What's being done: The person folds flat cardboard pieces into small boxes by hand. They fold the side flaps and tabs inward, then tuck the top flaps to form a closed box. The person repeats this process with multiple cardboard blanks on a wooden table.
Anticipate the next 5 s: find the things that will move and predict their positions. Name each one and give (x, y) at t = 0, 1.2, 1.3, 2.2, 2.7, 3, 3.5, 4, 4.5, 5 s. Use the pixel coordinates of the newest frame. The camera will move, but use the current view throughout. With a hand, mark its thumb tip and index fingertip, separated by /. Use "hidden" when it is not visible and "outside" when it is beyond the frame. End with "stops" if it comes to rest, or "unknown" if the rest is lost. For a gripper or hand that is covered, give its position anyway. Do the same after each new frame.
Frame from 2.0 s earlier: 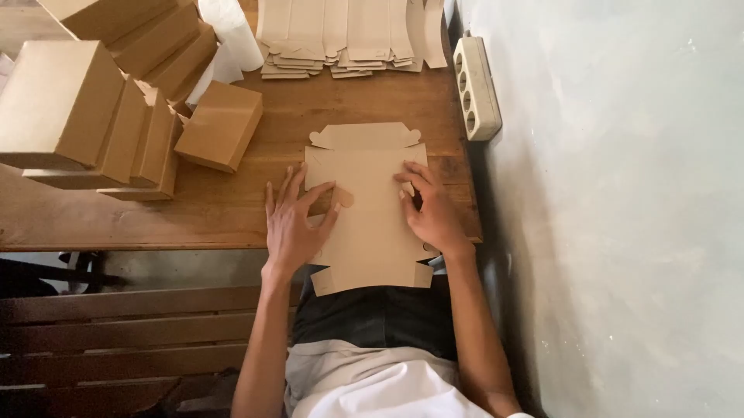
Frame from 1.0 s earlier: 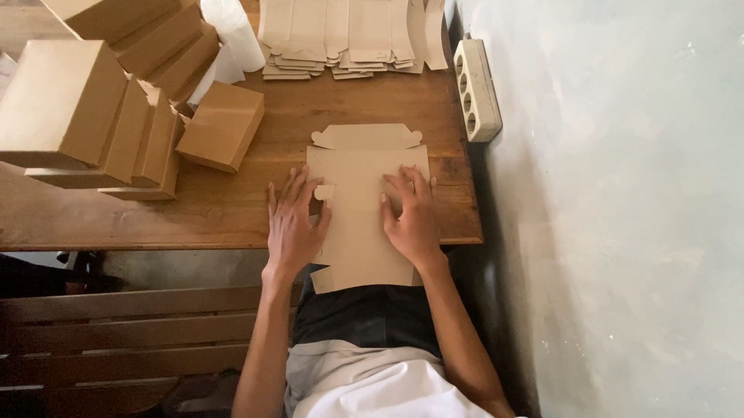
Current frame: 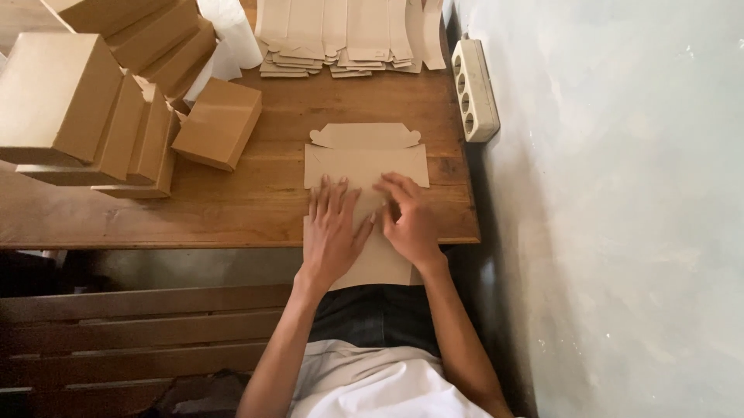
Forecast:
left hand: (374, 217)/(360, 194) (368, 218)/(377, 196) (369, 217)/(376, 195) (370, 217)/(374, 192) (370, 218)/(374, 193) (361, 214)/(357, 191) (348, 206)/(319, 181) (348, 210)/(339, 191) (347, 212)/(341, 200) (340, 212)/(331, 183)
right hand: (385, 203)/(372, 188) (402, 198)/(380, 181) (400, 201)/(380, 182) (393, 203)/(378, 189) (397, 203)/(376, 192) (393, 200)/(376, 192) (370, 197)/(380, 187) (411, 206)/(399, 160) (419, 193)/(420, 167) (394, 199)/(395, 175)

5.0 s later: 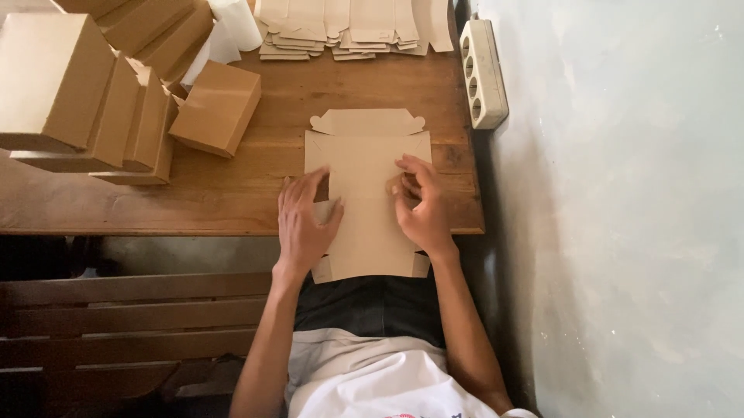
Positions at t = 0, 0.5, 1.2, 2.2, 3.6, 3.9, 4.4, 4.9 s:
flat die-cut cardboard box blank: (369, 194) (370, 195) (322, 144) (350, 180) (358, 178) stops
left hand: (340, 200)/(330, 170) (325, 199)/(337, 171) (294, 180)/(296, 191) (310, 188)/(309, 188) (333, 190)/(328, 181) (334, 190)/(328, 182) (333, 188)/(329, 183) (333, 187)/(321, 171)
right hand: (395, 187)/(396, 162) (414, 192)/(395, 180) (432, 171)/(406, 179) (424, 166)/(405, 170) (400, 187)/(398, 152) (393, 192)/(393, 157) (397, 191)/(394, 164) (401, 188)/(396, 167)

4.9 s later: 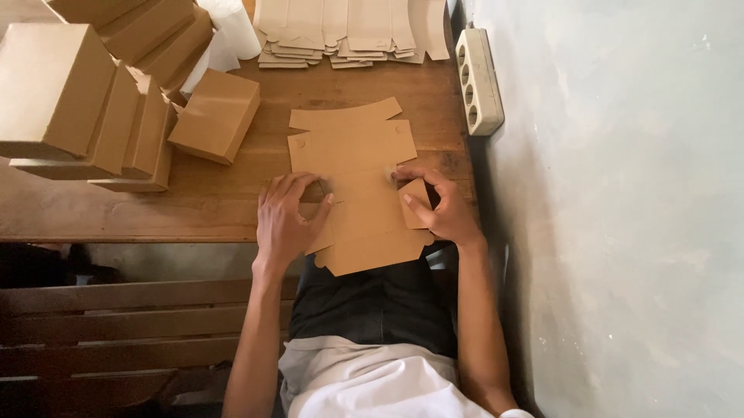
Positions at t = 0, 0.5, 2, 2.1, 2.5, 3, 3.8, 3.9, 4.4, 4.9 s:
left hand: (332, 195)/(320, 179) (332, 196)/(323, 182) (325, 192)/(327, 184) (326, 190)/(328, 183) (325, 194)/(328, 180) (325, 197)/(325, 179) (326, 200)/(324, 181) (325, 201)/(324, 182) (324, 197)/(315, 177) (301, 192)/(297, 168)
right hand: (400, 196)/(395, 174) (404, 194)/(396, 176) (393, 183)/(392, 176) (394, 180)/(392, 170) (394, 175)/(394, 166) (388, 184)/(402, 152) (388, 179)/(399, 152) (390, 184)/(399, 156) (395, 183)/(401, 159) (405, 183)/(402, 169)

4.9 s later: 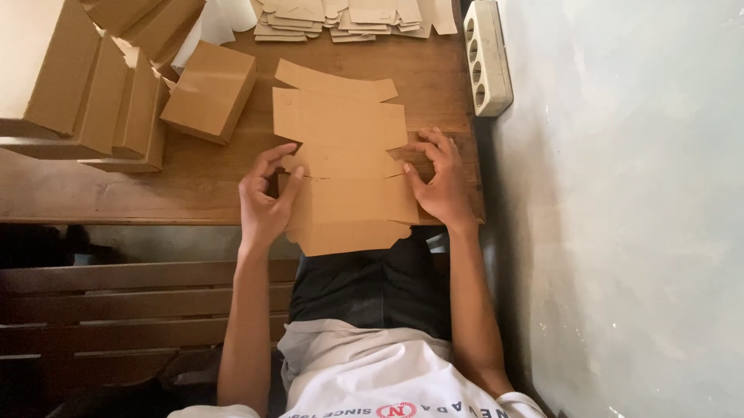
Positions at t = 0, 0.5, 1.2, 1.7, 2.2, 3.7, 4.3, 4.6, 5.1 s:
flat die-cut cardboard box blank: (346, 163) (342, 164) (363, 112) (350, 211) (346, 211) (376, 206) stops
left hand: (299, 173)/(294, 148) (297, 173)/(284, 144) (312, 181)/(311, 168) (294, 182)/(308, 151) (308, 186)/(285, 149) (409, 197)/(394, 156) stops
right hand: (406, 164)/(403, 149) (407, 164)/(404, 151) (436, 149)/(423, 137) (440, 158)/(439, 149) (420, 171)/(417, 163) (406, 156)/(426, 122) (402, 191)/(427, 121) (403, 170)/(431, 120) (401, 157)/(430, 121)

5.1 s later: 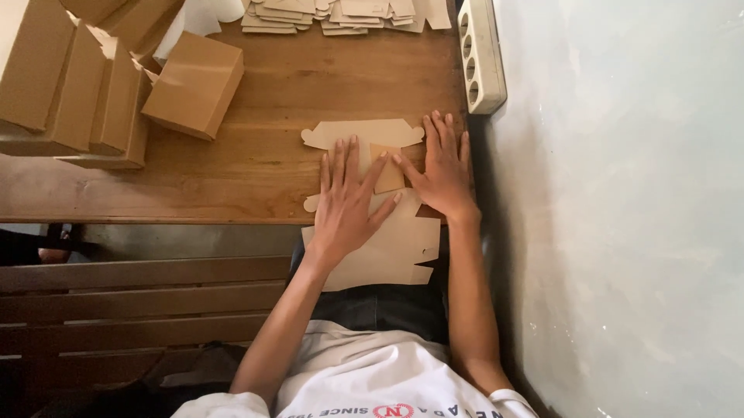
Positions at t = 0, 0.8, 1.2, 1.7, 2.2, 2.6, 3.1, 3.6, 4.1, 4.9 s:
left hand: (401, 195)/(386, 155) (401, 196)/(386, 156) (401, 195)/(386, 156) (400, 195)/(385, 156) (401, 195)/(387, 155) (401, 196)/(385, 157) (399, 195)/(384, 155) (337, 186)/(334, 152) (340, 192)/(334, 151) (345, 194)/(341, 137)
right hand: (394, 155)/(423, 118) (396, 146)/(426, 117) (393, 166)/(422, 119) (394, 179)/(420, 118) (395, 138)/(421, 112) (390, 184)/(421, 122) (389, 170)/(420, 119) (390, 175)/(376, 117) (346, 179)/(369, 138) (349, 182)/(372, 144)

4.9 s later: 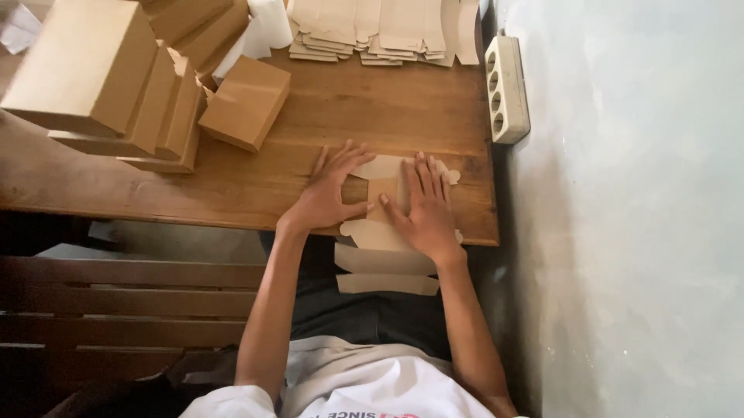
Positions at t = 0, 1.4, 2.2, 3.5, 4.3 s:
left hand: (376, 208)/(376, 156) (371, 212)/(372, 157) (373, 197)/(371, 155) (372, 209)/(373, 159) (358, 171)/(353, 143)
right hand: (380, 198)/(403, 164) (381, 197)/(402, 164) (383, 197)/(404, 165) (389, 199)/(403, 185) (381, 189)/(387, 184)

